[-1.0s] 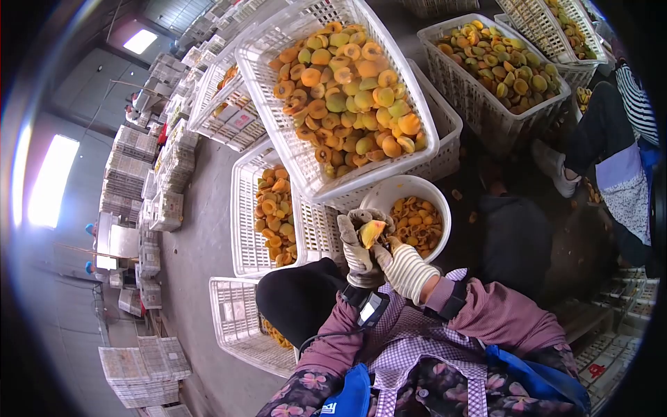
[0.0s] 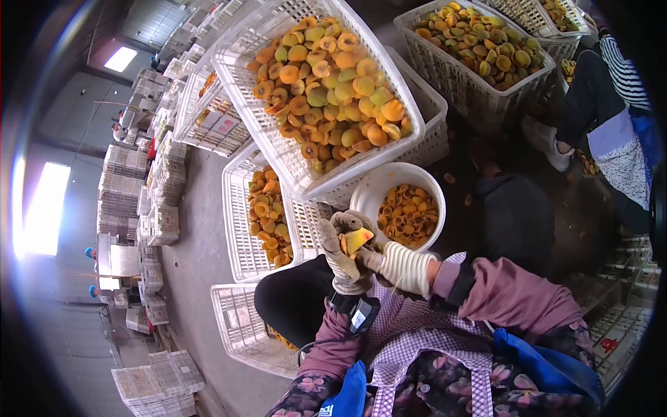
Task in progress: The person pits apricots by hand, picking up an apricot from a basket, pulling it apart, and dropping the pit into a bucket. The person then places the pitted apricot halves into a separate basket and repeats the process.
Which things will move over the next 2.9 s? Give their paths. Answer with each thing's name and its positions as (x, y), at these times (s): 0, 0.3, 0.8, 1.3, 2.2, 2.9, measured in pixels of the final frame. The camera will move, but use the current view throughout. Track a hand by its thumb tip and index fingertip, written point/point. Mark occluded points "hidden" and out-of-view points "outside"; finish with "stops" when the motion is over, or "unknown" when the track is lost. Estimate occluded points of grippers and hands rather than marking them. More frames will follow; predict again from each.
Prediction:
yellow-orange apricot piece: (357, 240) (364, 249) (371, 251) (363, 254) (369, 253) (383, 210)
left hand: (321, 226)/(354, 226) (327, 232)/(362, 235) (323, 234)/(360, 232) (316, 230)/(358, 236) (322, 234)/(362, 240) (367, 218)/(362, 200)
right hand: (360, 254)/(363, 255) (364, 261)/(369, 267) (386, 259)/(389, 283) (371, 263)/(376, 281) (366, 270)/(374, 272) (386, 228)/(397, 215)

